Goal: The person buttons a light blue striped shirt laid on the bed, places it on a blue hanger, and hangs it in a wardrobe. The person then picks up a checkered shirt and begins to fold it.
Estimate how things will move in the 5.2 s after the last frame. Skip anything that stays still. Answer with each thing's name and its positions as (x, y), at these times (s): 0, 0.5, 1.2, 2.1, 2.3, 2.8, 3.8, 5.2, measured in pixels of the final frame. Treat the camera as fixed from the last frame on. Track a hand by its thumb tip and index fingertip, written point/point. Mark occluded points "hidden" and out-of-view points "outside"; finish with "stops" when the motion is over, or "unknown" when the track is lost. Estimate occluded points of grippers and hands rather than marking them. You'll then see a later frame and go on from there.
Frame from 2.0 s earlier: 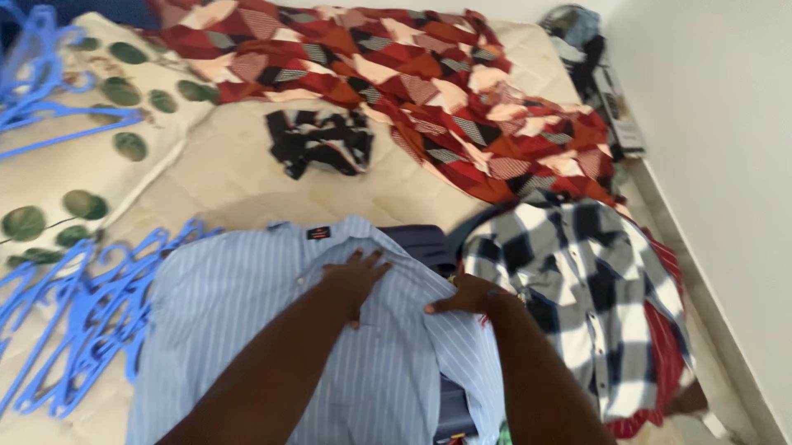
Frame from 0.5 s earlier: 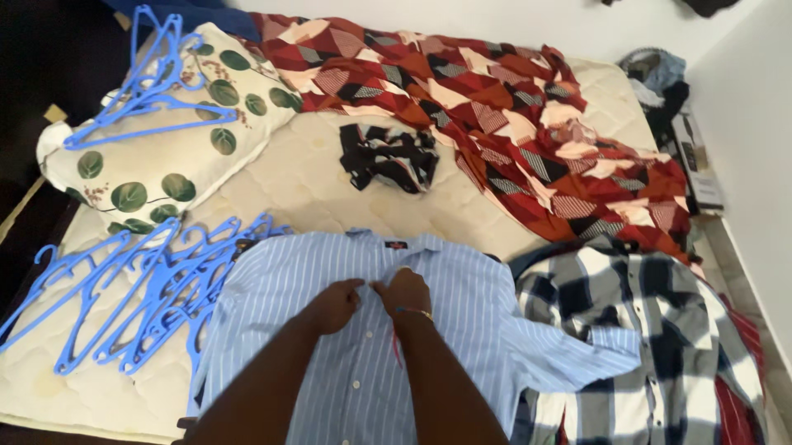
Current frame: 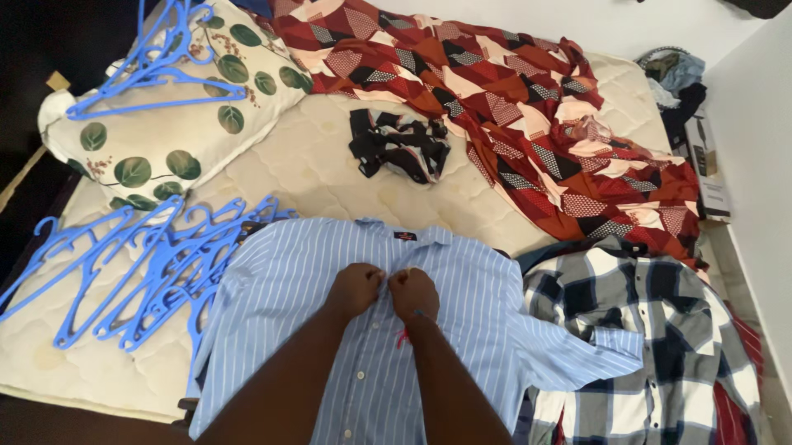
light blue striped shirt: (368, 336) (365, 339) (366, 343) (368, 345) (368, 342) (362, 349) (369, 363) (362, 366)
left hand: (382, 277)/(378, 285) (379, 286)/(383, 286) (376, 292)/(381, 288) (371, 286)/(371, 285) (373, 311)/(374, 304) (357, 352)/(370, 338) (370, 348)/(366, 352) (343, 413)/(351, 402)
right hand: (390, 277)/(398, 281) (382, 283)/(398, 284) (384, 287)/(394, 292) (399, 286)/(410, 284) (376, 306)/(397, 302) (377, 331)/(385, 332) (377, 343)/(384, 343) (368, 395)/(377, 397)

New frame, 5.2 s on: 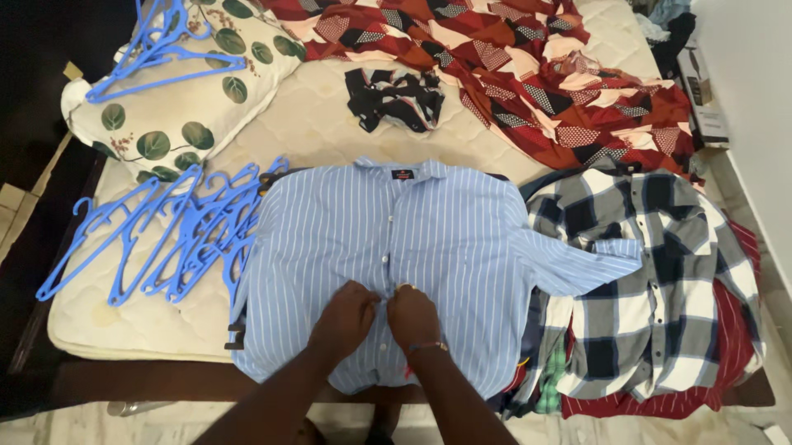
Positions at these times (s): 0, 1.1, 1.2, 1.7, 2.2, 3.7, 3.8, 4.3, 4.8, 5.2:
light blue striped shirt: (385, 272) (385, 269) (385, 269) (385, 268) (382, 262) (385, 233) (383, 236) (374, 250) (373, 249) (368, 253)
left hand: (372, 307)/(379, 299) (381, 309)/(376, 305) (382, 309)/(377, 307) (375, 307)/(376, 301) (306, 210)/(312, 178) (375, 278)/(368, 248) (366, 274)/(367, 262) (356, 288)/(356, 286) (359, 277)/(363, 234) (353, 285)/(364, 235)
right hand: (392, 298)/(400, 300) (397, 299)/(390, 300) (394, 300)/(389, 301) (381, 300)/(390, 301) (451, 213)/(449, 183) (388, 234)/(392, 222) (391, 235)/(390, 226) (372, 244)/(387, 233) (382, 242)/(387, 241) (371, 252)/(385, 248)

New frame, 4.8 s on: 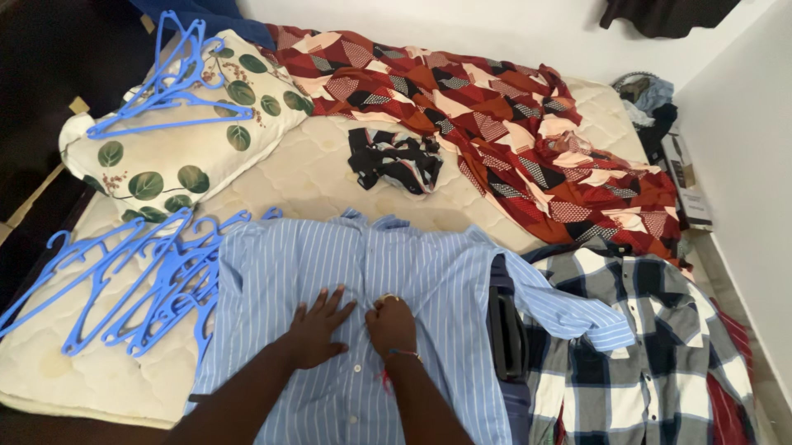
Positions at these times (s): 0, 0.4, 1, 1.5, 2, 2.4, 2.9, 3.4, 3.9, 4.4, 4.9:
light blue striped shirt: (361, 319) (356, 323) (362, 323) (360, 325) (363, 325) (368, 330) (367, 334) (369, 332) (362, 328) (355, 332) (355, 332)
left hand: (344, 351)/(352, 302) (336, 360)/(353, 303) (358, 331)/(361, 326) (353, 331)/(360, 330) (360, 333)/(362, 319) (366, 338)/(363, 327) (372, 346)/(365, 331) (350, 360)/(359, 356) (354, 386)/(357, 369) (348, 389)/(346, 379) (349, 396)/(348, 383)
right hand: (371, 312)/(376, 311) (359, 322)/(373, 318) (373, 315)/(382, 307) (357, 331)/(375, 335) (370, 327)/(382, 327) (378, 329)/(381, 332) (379, 334)/(377, 335) (388, 324)/(395, 321) (360, 371)/(371, 371) (358, 379)/(370, 378) (363, 382)/(367, 388)

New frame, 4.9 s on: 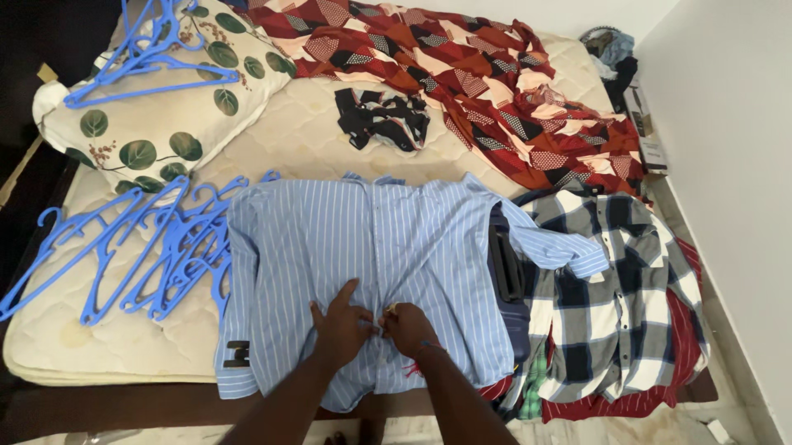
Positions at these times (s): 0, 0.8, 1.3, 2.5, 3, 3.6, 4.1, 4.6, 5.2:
light blue striped shirt: (371, 278) (375, 274) (375, 273) (368, 269) (369, 269) (360, 284) (368, 302) (366, 304) (365, 297)
left hand: (371, 333)/(368, 322) (373, 327)/(370, 320) (355, 354)/(359, 346) (368, 350)/(366, 350) (370, 337)/(367, 344) (324, 314)/(320, 305) (338, 365)/(333, 360) (319, 334)/(317, 305) (354, 293)/(345, 248)
right hand: (382, 320)/(385, 326) (383, 319)/(385, 318) (374, 356)/(390, 337) (379, 352)/(386, 350) (388, 342)/(393, 343) (450, 315)/(446, 308) (404, 363)/(421, 362) (412, 325)/(411, 322) (406, 269)/(426, 241)

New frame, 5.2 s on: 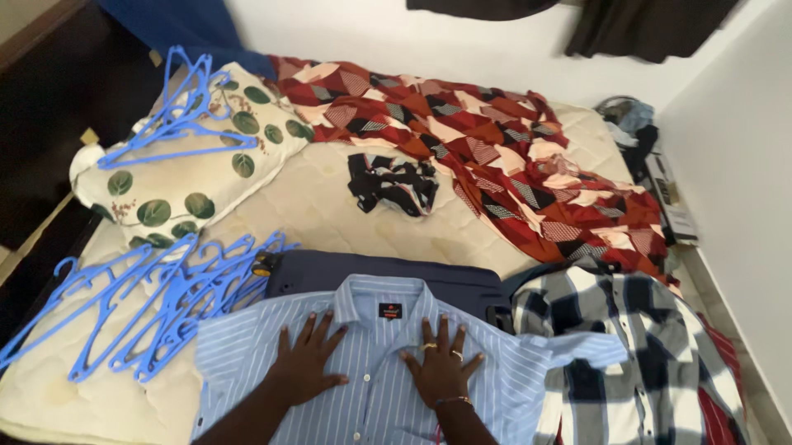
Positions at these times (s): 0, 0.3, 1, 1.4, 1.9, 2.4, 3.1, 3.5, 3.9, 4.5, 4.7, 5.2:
light blue striped shirt: (365, 381) (375, 363) (384, 338) stops
blue plastic hanger: hidden hidden hidden hidden hidden (242, 285) (247, 281) (221, 270) (287, 237) (380, 274) (377, 270) (315, 286)
left hand: (347, 383)/(341, 330) (359, 359)/(352, 308) (304, 324)/(305, 291) (199, 360)/(185, 335) (196, 373)/(196, 358) (226, 357)/(217, 348) (235, 328)/(229, 327) (178, 295)/(181, 281) (233, 258)/(242, 255) (341, 320)/(341, 256) (335, 308)/(337, 251) (274, 326)/(276, 271)
right hand: (406, 356)/(428, 324) (413, 332)/(433, 299) (357, 300)/(359, 274) (277, 309)/(268, 280) (245, 336)/(239, 325) (248, 327)/(248, 323) (231, 297)/(227, 266) (253, 272)/(219, 246) (342, 240)/(331, 231) (427, 299)/(430, 267) (428, 296)/(440, 256) (412, 322)/(423, 299)

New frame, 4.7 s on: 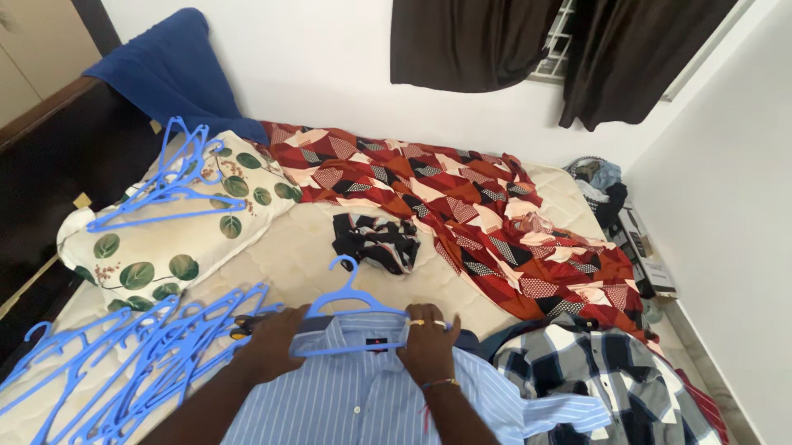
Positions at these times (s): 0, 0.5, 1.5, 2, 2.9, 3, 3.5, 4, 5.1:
light blue striped shirt: (365, 396) (365, 396) (365, 396) (365, 396) (357, 421) (359, 422) (363, 427) (357, 433) (349, 432)
blue plastic hanger: (349, 321) (288, 339) (377, 341) (385, 338) (384, 348) (385, 346) (400, 333) (394, 347) (375, 330)
left hand: (304, 363)/(308, 303) (239, 385)/(244, 326) (350, 381)/(350, 329) (362, 397)/(363, 354) (313, 338)/(316, 332) (323, 335)/(323, 328) (364, 377)/(356, 331) (376, 387)/(351, 354) (360, 382)/(358, 351)
right hand: (398, 349)/(409, 307) (387, 375)/(400, 350) (369, 377)/(362, 361) (384, 358)/(378, 350) (389, 380)/(382, 373) (388, 377)/(380, 370) (391, 372)/(389, 352) (418, 369)/(432, 347) (396, 381)/(407, 334)

